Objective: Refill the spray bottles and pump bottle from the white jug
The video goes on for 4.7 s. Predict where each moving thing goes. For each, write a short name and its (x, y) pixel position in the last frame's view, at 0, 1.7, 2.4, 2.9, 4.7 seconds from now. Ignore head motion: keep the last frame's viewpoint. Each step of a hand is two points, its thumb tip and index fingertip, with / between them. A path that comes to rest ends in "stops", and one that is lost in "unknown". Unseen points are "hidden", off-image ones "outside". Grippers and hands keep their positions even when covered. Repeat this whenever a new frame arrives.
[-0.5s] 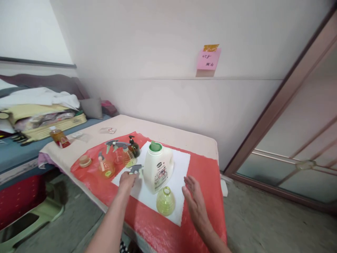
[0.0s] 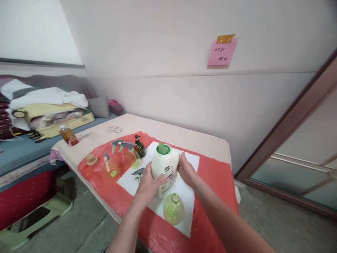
white detergent jug with green spout: (165, 169) hidden (236, 179) (235, 179) (232, 179)
ribbed yellow-green spray bottle: (173, 209) (166, 185) (163, 190) stops
left hand: (162, 172)/(152, 161) (172, 191)/(165, 175) (194, 186)/(193, 187) (179, 174)/(185, 173) (175, 176)/(183, 173)

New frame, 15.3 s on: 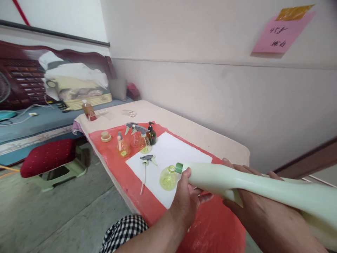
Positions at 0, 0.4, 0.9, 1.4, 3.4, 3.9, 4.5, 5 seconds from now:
white detergent jug with green spout: (260, 191) (260, 191) (259, 191) (258, 191) (207, 162) stops
gray and pale green spray head with tube: (147, 159) (147, 159) (147, 159) (147, 159) (147, 159) (148, 159) (151, 145) (139, 135)
left hand: (187, 169)/(201, 168) (188, 169)/(201, 168) (187, 169)/(202, 168) (187, 169)/(201, 169) (149, 142)/(150, 143) (149, 161)/(147, 159) (152, 148)/(150, 144) (144, 138)/(141, 133)

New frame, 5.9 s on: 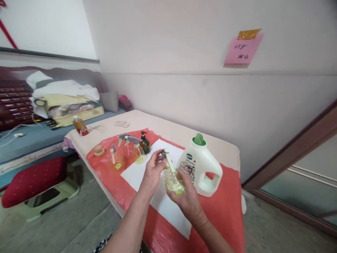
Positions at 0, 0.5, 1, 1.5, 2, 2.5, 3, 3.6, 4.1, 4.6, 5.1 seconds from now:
ribbed yellow-green spray bottle: (174, 182) (176, 197) (175, 196) (177, 199) (182, 197) (176, 183) (180, 195) (174, 191) (171, 186) (170, 180) (170, 179)
gray and pale green spray head with tube: (166, 156) (162, 153) (161, 153) (165, 153) (171, 151) (161, 153) (163, 153) (152, 152) (148, 151) (146, 150) (147, 155)
left hand: (167, 159)/(164, 150) (164, 158)/(164, 153) (166, 157)/(166, 156) (165, 157)/(172, 159) (167, 157)/(182, 165) (161, 156)/(166, 159) (165, 158)/(169, 160) (156, 155)/(159, 159) (152, 154)/(155, 157) (150, 153)/(153, 156) (154, 157)/(159, 159)
right hand: (170, 189)/(176, 169) (183, 189)/(172, 178) (180, 188)/(171, 177) (188, 188)/(170, 186) (193, 192)/(177, 172) (175, 192)/(178, 170) (181, 191)/(174, 174) (182, 180)/(176, 178) (183, 176)/(169, 178) (179, 181)/(175, 173) (169, 195)/(177, 170)

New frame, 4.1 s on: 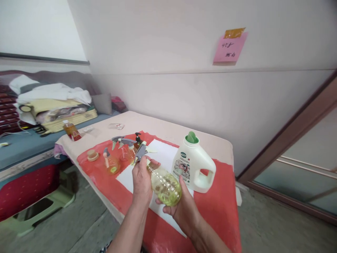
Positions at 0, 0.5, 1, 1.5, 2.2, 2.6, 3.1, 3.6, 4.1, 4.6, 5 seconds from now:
ribbed yellow-green spray bottle: (166, 186) (164, 180) (164, 179) (227, 167) (213, 153) (215, 155) stops
gray and pale green spray head with tube: (141, 153) (138, 152) (139, 157) (241, 129) (217, 141) stops
smooth yellowish spray bottle with pink trigger: (112, 163) (112, 163) (112, 163) (112, 163) (112, 163) (112, 163) (112, 163) (135, 174) (163, 188) (170, 188) (168, 198)
left hand: (145, 156)/(148, 159) (143, 155)/(146, 157) (148, 158)/(153, 160) (169, 177)/(162, 163) (166, 161)/(163, 159) (160, 159)/(158, 158) (115, 156)/(114, 154) unknown
right hand: (177, 175)/(164, 179) (173, 180)/(169, 173) (164, 196)/(171, 169) (205, 172)/(223, 155) (205, 156)/(216, 152) (221, 164)/(232, 160) (199, 185)/(209, 173) (188, 193)/(190, 182) (176, 206)/(173, 180) (181, 198)/(174, 183) (180, 205)/(167, 192)

